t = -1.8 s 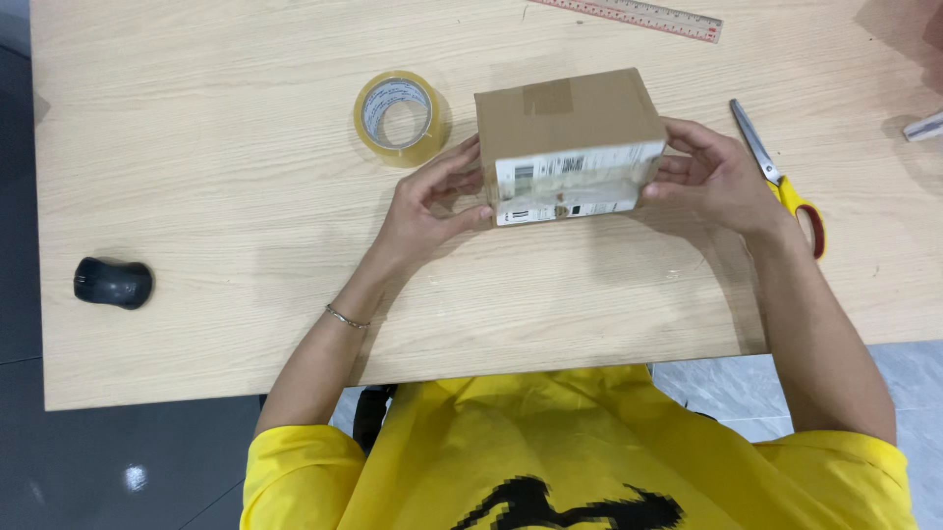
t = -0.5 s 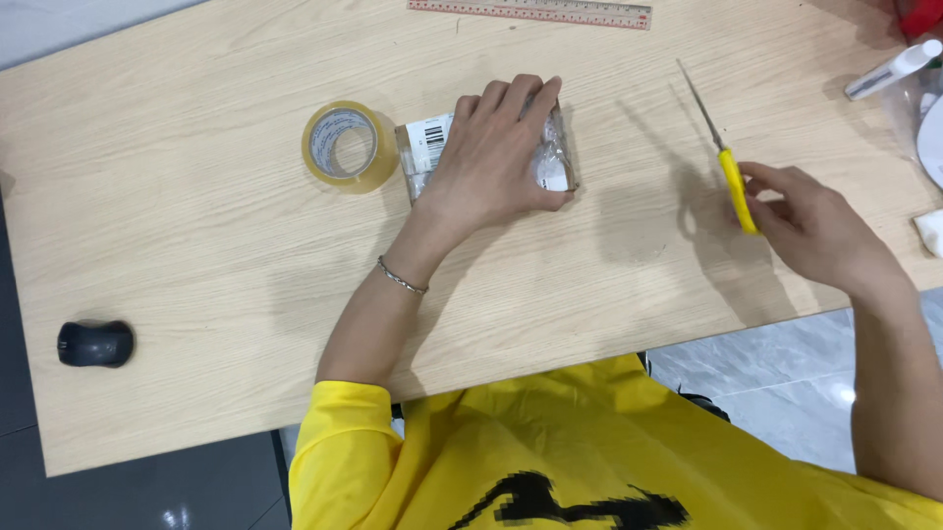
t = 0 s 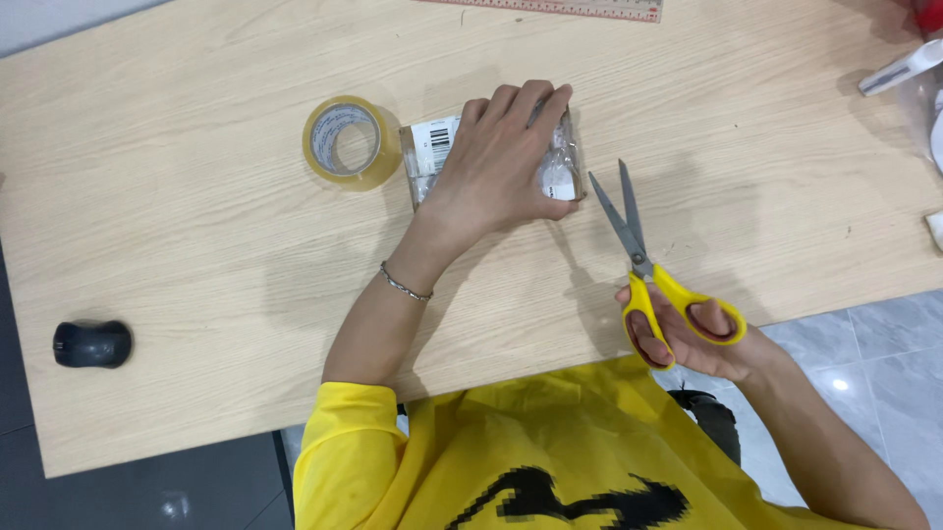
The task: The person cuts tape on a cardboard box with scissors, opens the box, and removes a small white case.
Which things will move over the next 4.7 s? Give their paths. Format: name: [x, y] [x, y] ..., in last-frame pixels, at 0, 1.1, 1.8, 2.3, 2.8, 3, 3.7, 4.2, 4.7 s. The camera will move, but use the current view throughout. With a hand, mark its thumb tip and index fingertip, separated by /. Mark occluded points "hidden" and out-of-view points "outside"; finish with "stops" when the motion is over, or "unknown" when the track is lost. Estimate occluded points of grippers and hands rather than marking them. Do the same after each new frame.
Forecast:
yellow-handled scissors: [647, 275] [665, 256] [663, 255] [663, 252] [652, 248] [629, 252] [597, 244] [608, 236] [639, 256]
right hand: [716, 309]/[621, 306] [747, 265]/[641, 303] [748, 275]/[641, 301] [742, 266]/[643, 298] [733, 265]/[636, 287] [694, 283]/[607, 289] [639, 275]/[573, 272] [649, 264]/[589, 269] [698, 279]/[618, 302]

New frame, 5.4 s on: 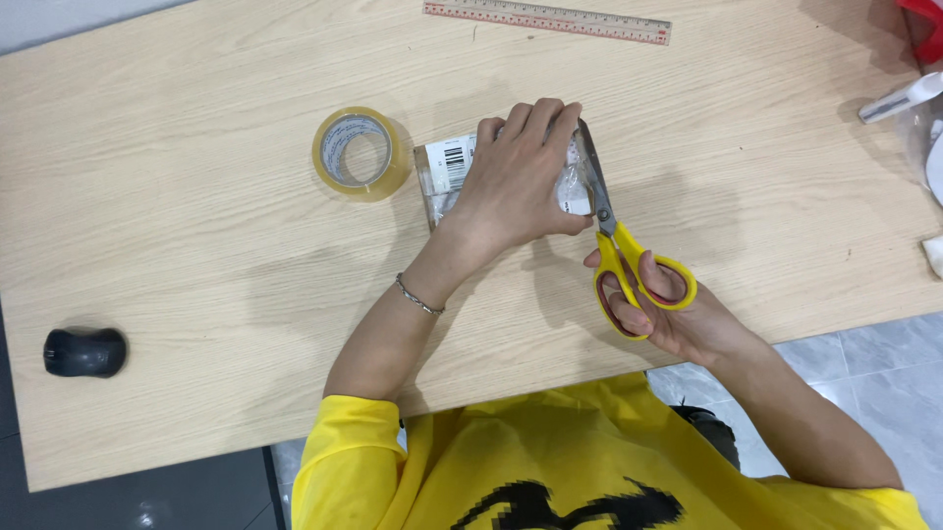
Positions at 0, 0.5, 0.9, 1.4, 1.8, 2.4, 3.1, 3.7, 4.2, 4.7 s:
cardboard box with shipping label: [504, 180] [504, 179] [502, 173] [445, 216] [467, 200] [465, 203] stops
yellow-handled scissors: [609, 228] [617, 237] [736, 224] [616, 246] [641, 286] [638, 295] [623, 293] [580, 276] [577, 264] [574, 271]
left hand: [579, 224]/[577, 113] [586, 230]/[575, 117] [480, 265]/[583, 236] [541, 183]/[430, 98] [540, 242]/[548, 108] [544, 247]/[549, 116] [546, 246]/[551, 117] [544, 247]/[544, 118] stops
right hand: [642, 244]/[595, 260] [655, 264]/[601, 273] [776, 264]/[709, 261] [655, 276]/[602, 280] [714, 298]/[629, 328] [712, 308]/[636, 346] [687, 308]/[610, 339] [625, 307]/[568, 317] [622, 293]/[566, 305] [619, 299]/[564, 309]

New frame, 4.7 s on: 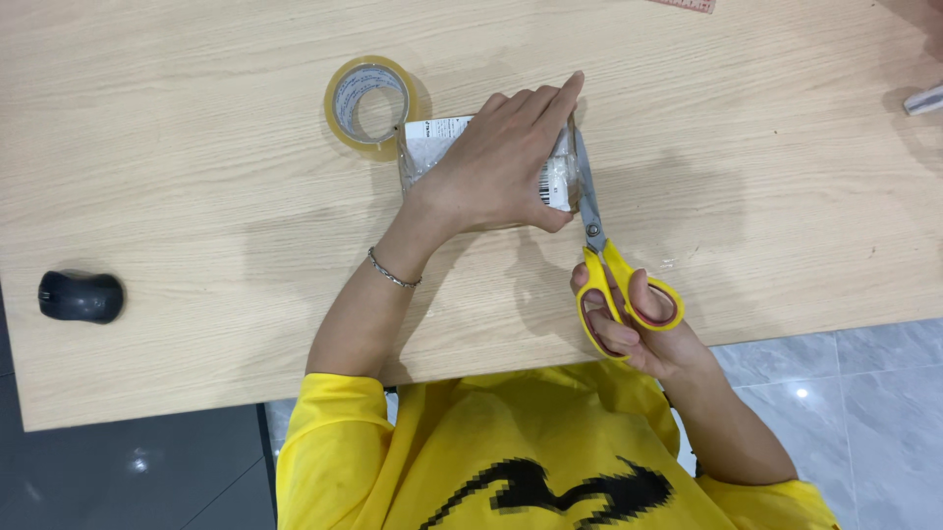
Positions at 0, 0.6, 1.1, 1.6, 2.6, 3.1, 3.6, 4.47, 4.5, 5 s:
cardboard box with shipping label: [488, 168] [492, 168] [493, 165] [554, 137] [556, 140] [557, 141] stops
yellow-handled scissors: [597, 243] [596, 233] [688, 255] [694, 269] [643, 241] [647, 241] [637, 228] [628, 214] stops
left hand: [568, 221]/[582, 81] [570, 216]/[582, 78] [522, 236]/[521, 96] [533, 197]/[613, 120] [525, 208]/[605, 100] [520, 211]/[603, 94] [528, 215]/[610, 84] [541, 228]/[613, 67] [541, 229]/[613, 68] [553, 183]/[518, 51]
right hand: [643, 274]/[581, 282] [633, 263]/[579, 272] [717, 300]/[661, 296] [750, 309]/[678, 323] [679, 279]/[628, 289] [681, 277]/[636, 290] [691, 249]/[621, 279] [674, 234]/[619, 264] [671, 237]/[621, 264] [666, 239]/[618, 260]

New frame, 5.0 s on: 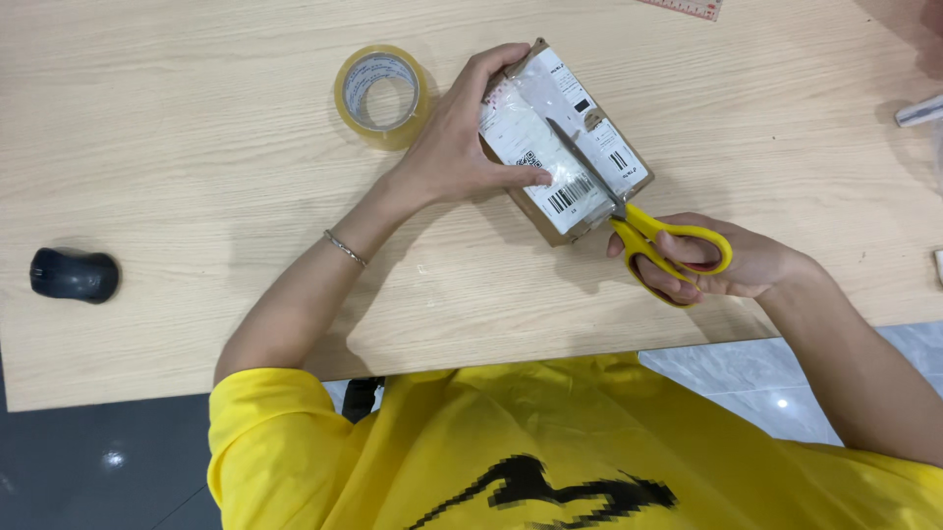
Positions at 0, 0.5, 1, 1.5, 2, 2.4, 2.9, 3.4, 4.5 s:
cardboard box with shipping label: [563, 143] [560, 140] [570, 145] [580, 149] [575, 150] [574, 151] [573, 152] [573, 153] [571, 163]
yellow-handled scissors: [622, 212] [619, 203] [631, 204] [636, 205] [635, 208] [628, 200] [623, 198] [623, 181] [621, 194]
left hand: [550, 181]/[522, 50] [551, 188]/[517, 40] [561, 186]/[515, 26] [568, 190]/[527, 34] [558, 168]/[532, 100] [556, 166]/[539, 82] [555, 165]/[535, 96] [555, 173]/[540, 95] [548, 144]/[542, 115]
right hand: [658, 240]/[611, 259] [655, 226]/[606, 253] [669, 227]/[622, 263] [662, 240]/[618, 255] [656, 245]/[628, 261] [651, 222]/[634, 264] [655, 225]/[621, 256] [649, 196]/[684, 260] [646, 219]/[619, 250]

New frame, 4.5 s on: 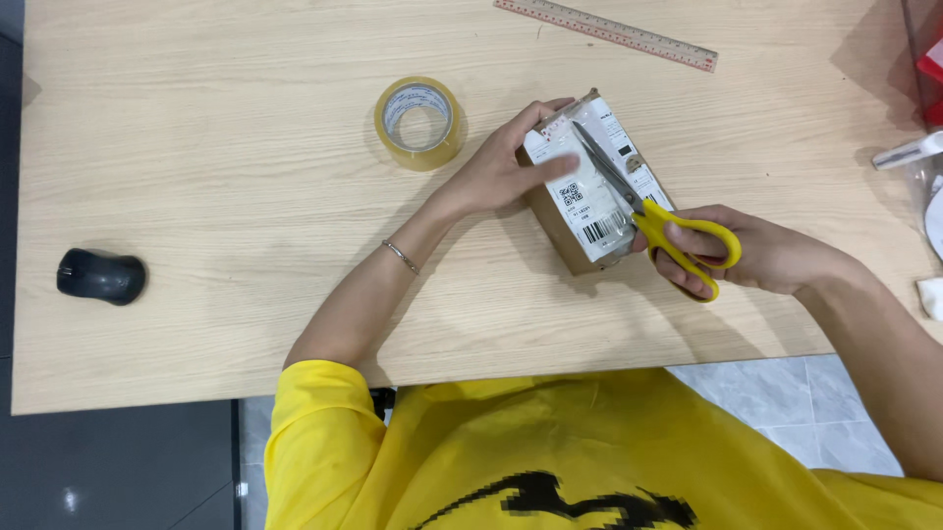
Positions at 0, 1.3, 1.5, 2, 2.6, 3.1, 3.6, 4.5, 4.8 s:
cardboard box with shipping label: [594, 181] [587, 179] [587, 180] [587, 182] [586, 184] [595, 183] [586, 174] [587, 166] [596, 155]
yellow-handled scissors: [641, 209] [632, 173] [633, 176] [629, 159] [643, 150] [735, 135] [720, 151] [785, 147] [785, 147]
left hand: [575, 162]/[567, 138] [553, 115]/[555, 140] [553, 117]/[554, 139] [557, 120]/[558, 143] [558, 126]/[566, 143] [531, 148]/[531, 142] [473, 163]/[504, 160] [490, 156]/[509, 160] [505, 159]/[554, 145]
right hand: [666, 230]/[638, 262] [641, 196]/[628, 242] [631, 210]/[630, 240] [633, 169]/[622, 225] [655, 164]/[633, 230] [736, 193]/[741, 158] [690, 208]/[727, 201] [602, 276]/[602, 222] [620, 192]/[617, 152]

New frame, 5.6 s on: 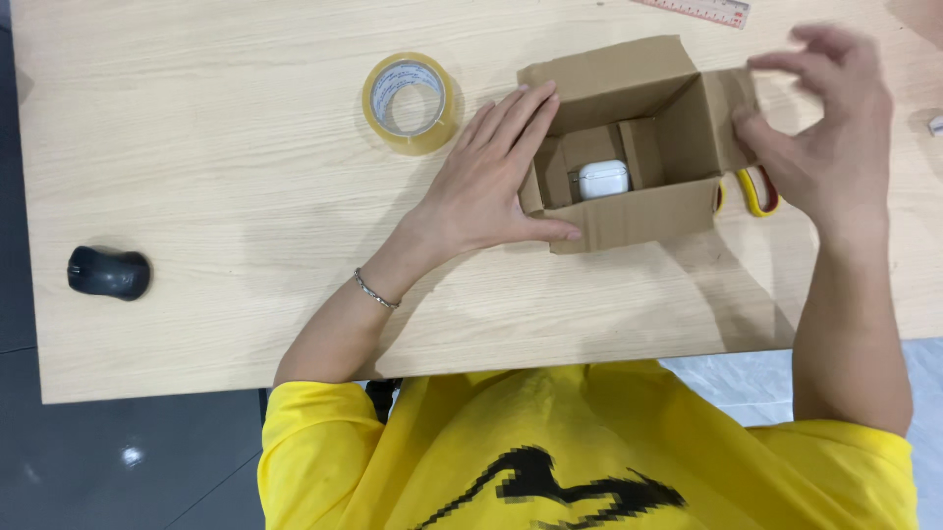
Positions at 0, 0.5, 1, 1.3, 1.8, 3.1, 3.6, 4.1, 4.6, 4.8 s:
cardboard box with shipping label: [625, 149] [639, 145] [634, 152] [599, 140] [586, 131] [622, 134] [552, 163] [557, 163] stops
small white earbud case: [603, 180] [602, 174] [791, 39] [744, 58] hidden hidden [657, 76] stops
left hand: [580, 236]/[556, 93] [571, 241]/[559, 94] [570, 244]/[557, 98] [543, 236]/[524, 87] [522, 228]/[518, 86] [444, 132]/[442, 123] [431, 181]/[415, 192] [470, 217]/[561, 80] [576, 172]/[583, 73] [604, 209]/[593, 107]
right hand: [751, 101]/[750, 67] [603, 189]/[596, 174] [776, 41]/[797, 9] [729, 66]/[736, 39] [681, 73]/[659, 53] [776, 92]/[780, 96] [650, 146]/[658, 139] [585, 215]/[600, 162] [738, 121]/[747, 136] [808, 60]/[800, 62]

